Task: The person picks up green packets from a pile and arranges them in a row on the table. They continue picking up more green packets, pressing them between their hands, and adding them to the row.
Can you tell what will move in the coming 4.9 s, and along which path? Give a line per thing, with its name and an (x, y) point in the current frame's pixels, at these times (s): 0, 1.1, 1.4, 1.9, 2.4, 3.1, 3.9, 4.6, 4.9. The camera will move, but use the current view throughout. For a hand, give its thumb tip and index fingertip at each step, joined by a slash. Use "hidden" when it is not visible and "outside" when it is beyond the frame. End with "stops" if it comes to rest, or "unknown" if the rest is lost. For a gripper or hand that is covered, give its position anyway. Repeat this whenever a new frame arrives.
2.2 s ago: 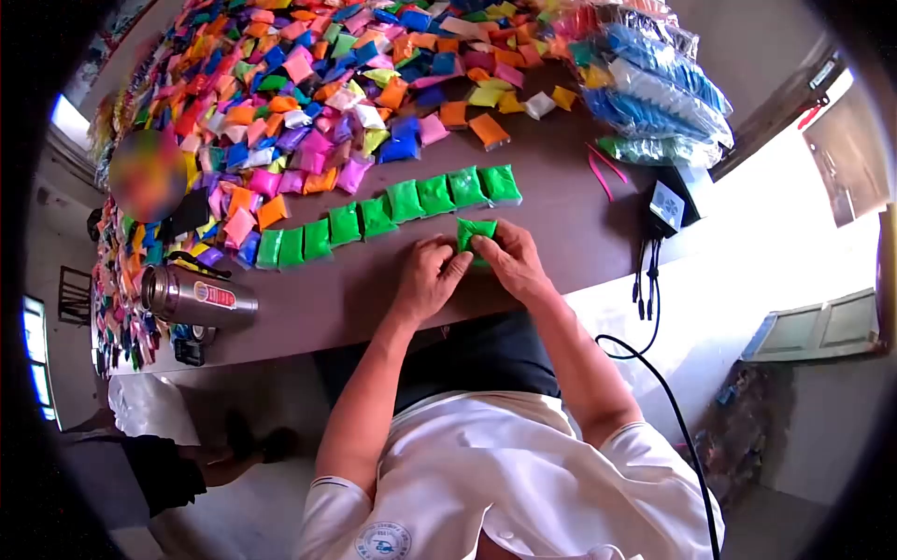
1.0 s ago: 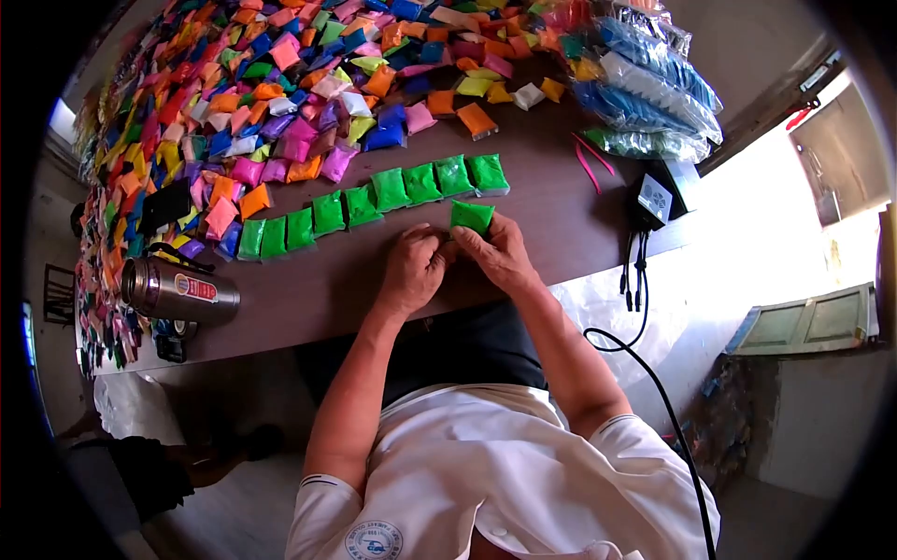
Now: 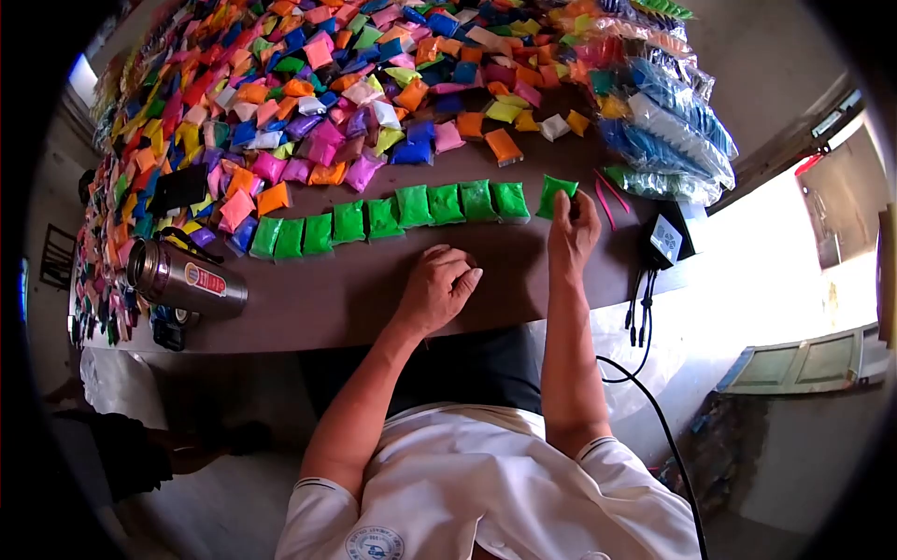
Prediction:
green packet: (556, 196) (533, 191) stops
left hand: (478, 271)/(468, 274) (479, 272)/(469, 272) (477, 272)/(469, 270) (476, 275)/(467, 275) (477, 274)/(468, 273) (482, 280)/(470, 279) (475, 280)/(481, 259) (479, 277)/(470, 279) (478, 279)/(472, 277)
right hand: (560, 196)/(565, 192) (516, 209)/(526, 199) (515, 208)/(526, 199) (512, 205)/(521, 194) (302, 288)/(288, 257) (322, 286)/(330, 240) (412, 228)/(438, 203) (495, 212)/(523, 197) (487, 212)/(513, 200)

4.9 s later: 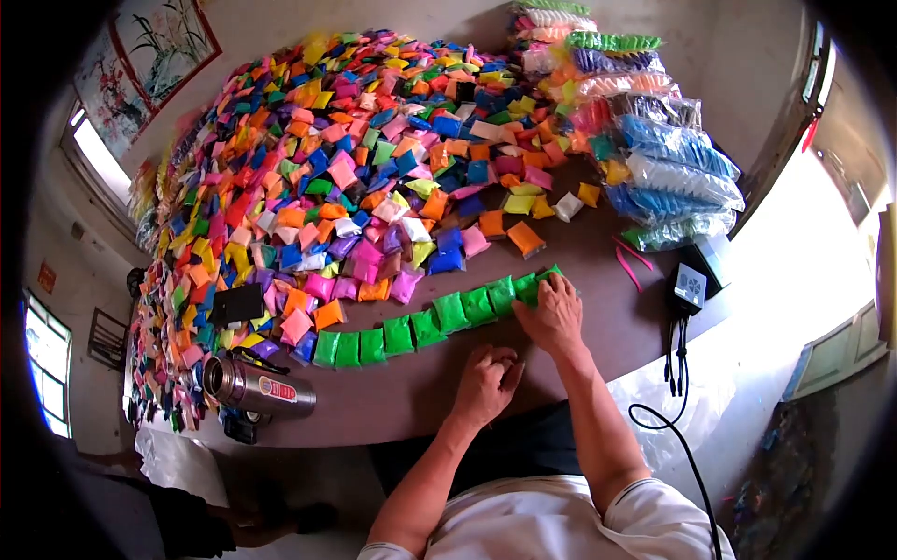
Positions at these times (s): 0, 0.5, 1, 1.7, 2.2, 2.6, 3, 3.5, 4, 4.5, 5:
green packet: (318, 186) (318, 186) (318, 186) (318, 186) (315, 193) (315, 188) (321, 168) (450, 200) (523, 259) (542, 315) (545, 320)
green packet: hidden (311, 214) (311, 214) (311, 214) (311, 214) (311, 214) (313, 189) (442, 232) (447, 226) stops
left hand: (519, 368)/(513, 368) (523, 369)/(515, 365) (546, 363)/(552, 348) (550, 353)/(557, 340) (536, 359)/(547, 344) (531, 365)/(541, 351) (537, 365)/(547, 353) (540, 356)/(542, 352) (527, 328)/(529, 340) (543, 337)/(536, 346) (541, 339)/(529, 349)
right hand: (518, 306)/(540, 289) (509, 279)/(522, 265) (457, 261)/(464, 244) (335, 203)/(334, 202) (316, 198)/(308, 191) (324, 215)/(321, 203) (324, 192)/(329, 178) (448, 227)/(454, 211) (526, 272)/(535, 236) (554, 325)/(542, 315) (549, 318)/(541, 314)

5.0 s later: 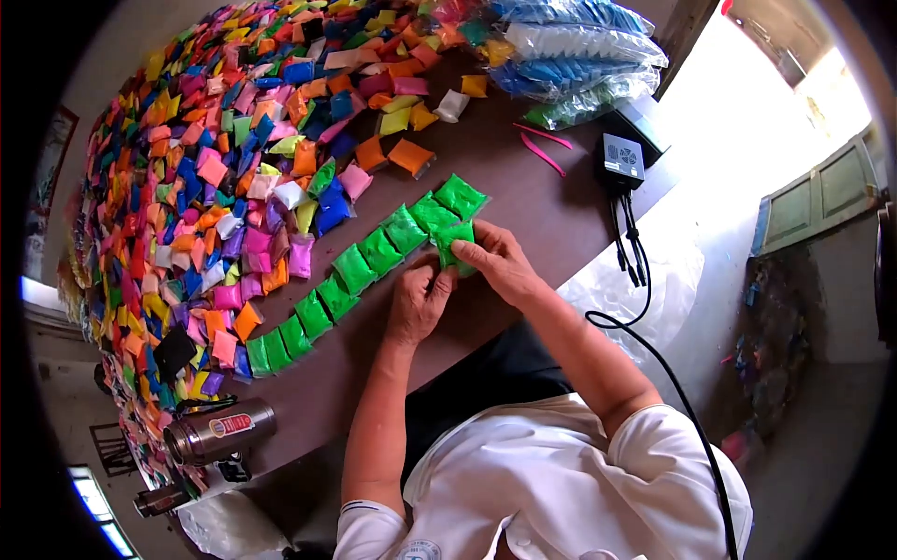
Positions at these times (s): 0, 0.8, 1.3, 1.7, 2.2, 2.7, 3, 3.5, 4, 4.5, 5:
green packet: (454, 245) (462, 253) (468, 245) (463, 249) (463, 253) (477, 253) (466, 257) (467, 273) (460, 288) (460, 301) (460, 300)
left hand: (455, 269)/(448, 282) (463, 274)/(457, 270) (457, 278)/(453, 266) (461, 281)/(445, 278) (466, 284)/(447, 285) (476, 291)/(461, 275) (466, 306)/(452, 275) (472, 317)/(446, 281) (476, 323)/(456, 289) stops
right hand: (456, 243)/(448, 239) (455, 247)/(450, 235) (448, 255)/(451, 238) (463, 245)/(463, 247) (456, 251)/(455, 247) (460, 242)/(463, 248) (435, 270)/(440, 266) (440, 291)/(459, 287) (443, 306)/(455, 291) (440, 296)/(452, 292) (440, 286)/(453, 292)

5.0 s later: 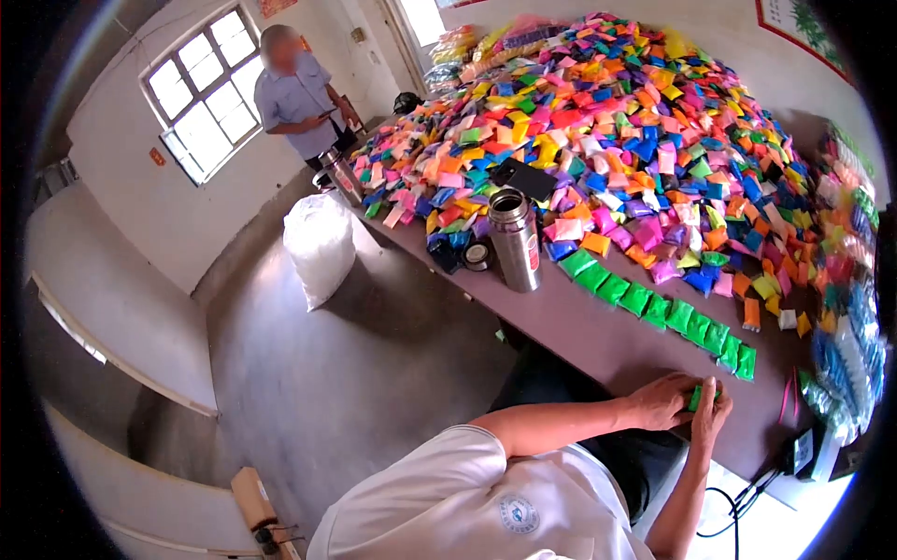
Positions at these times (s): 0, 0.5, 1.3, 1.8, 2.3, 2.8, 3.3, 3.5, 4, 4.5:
left hand: (690, 418)/(703, 392) (689, 418)/(700, 393) (690, 420)/(703, 395) (690, 416)/(698, 393) (694, 411)/(702, 390) (693, 403)/(685, 403) (692, 397)/(683, 399) (692, 399)/(684, 398) (696, 404)/(694, 400) (696, 401)/(684, 398)

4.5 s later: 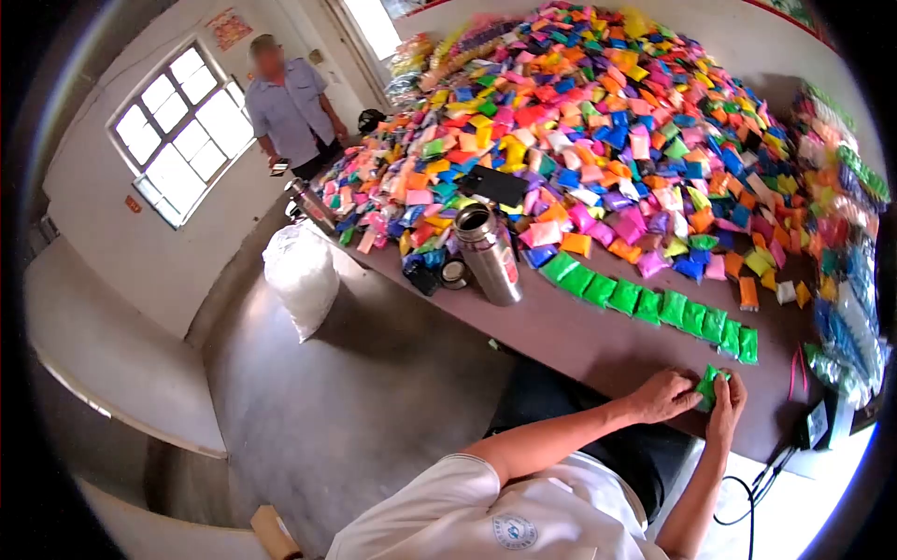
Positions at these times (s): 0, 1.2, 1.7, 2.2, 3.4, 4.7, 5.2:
right hand: (722, 377)/(717, 375) (709, 384)/(714, 371) (706, 381)/(707, 377) stops

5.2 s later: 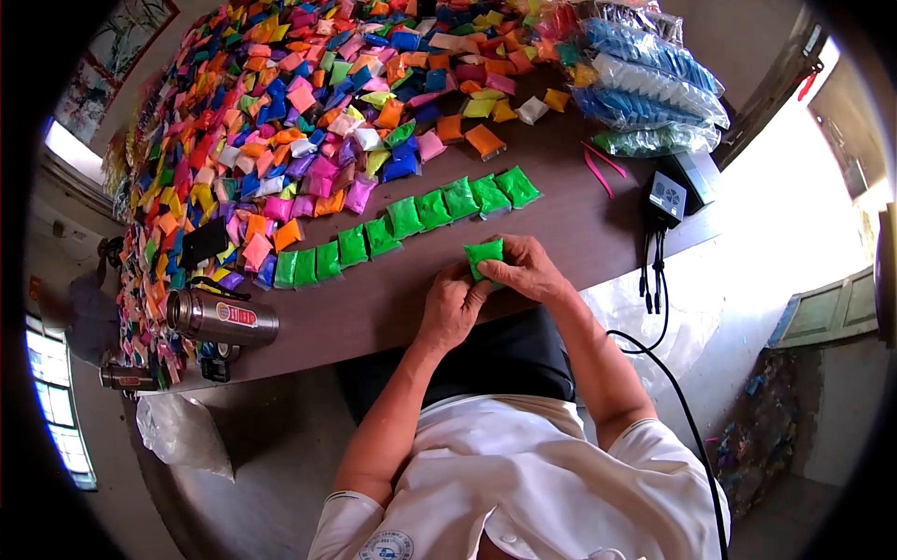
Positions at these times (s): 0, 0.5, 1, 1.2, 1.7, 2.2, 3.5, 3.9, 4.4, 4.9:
green packet: (485, 259) (485, 259) (490, 260) (492, 259) (485, 255) (512, 231) (539, 171) stops
right hand: (481, 264)/(479, 261) (486, 265)/(478, 254) (489, 259)/(483, 254) (488, 258)/(485, 254) (483, 266)/(484, 260) (506, 236)/(502, 233) (540, 173)/(552, 160) (531, 192)/(545, 174) (523, 181)/(532, 168) (400, 142)/(390, 115)

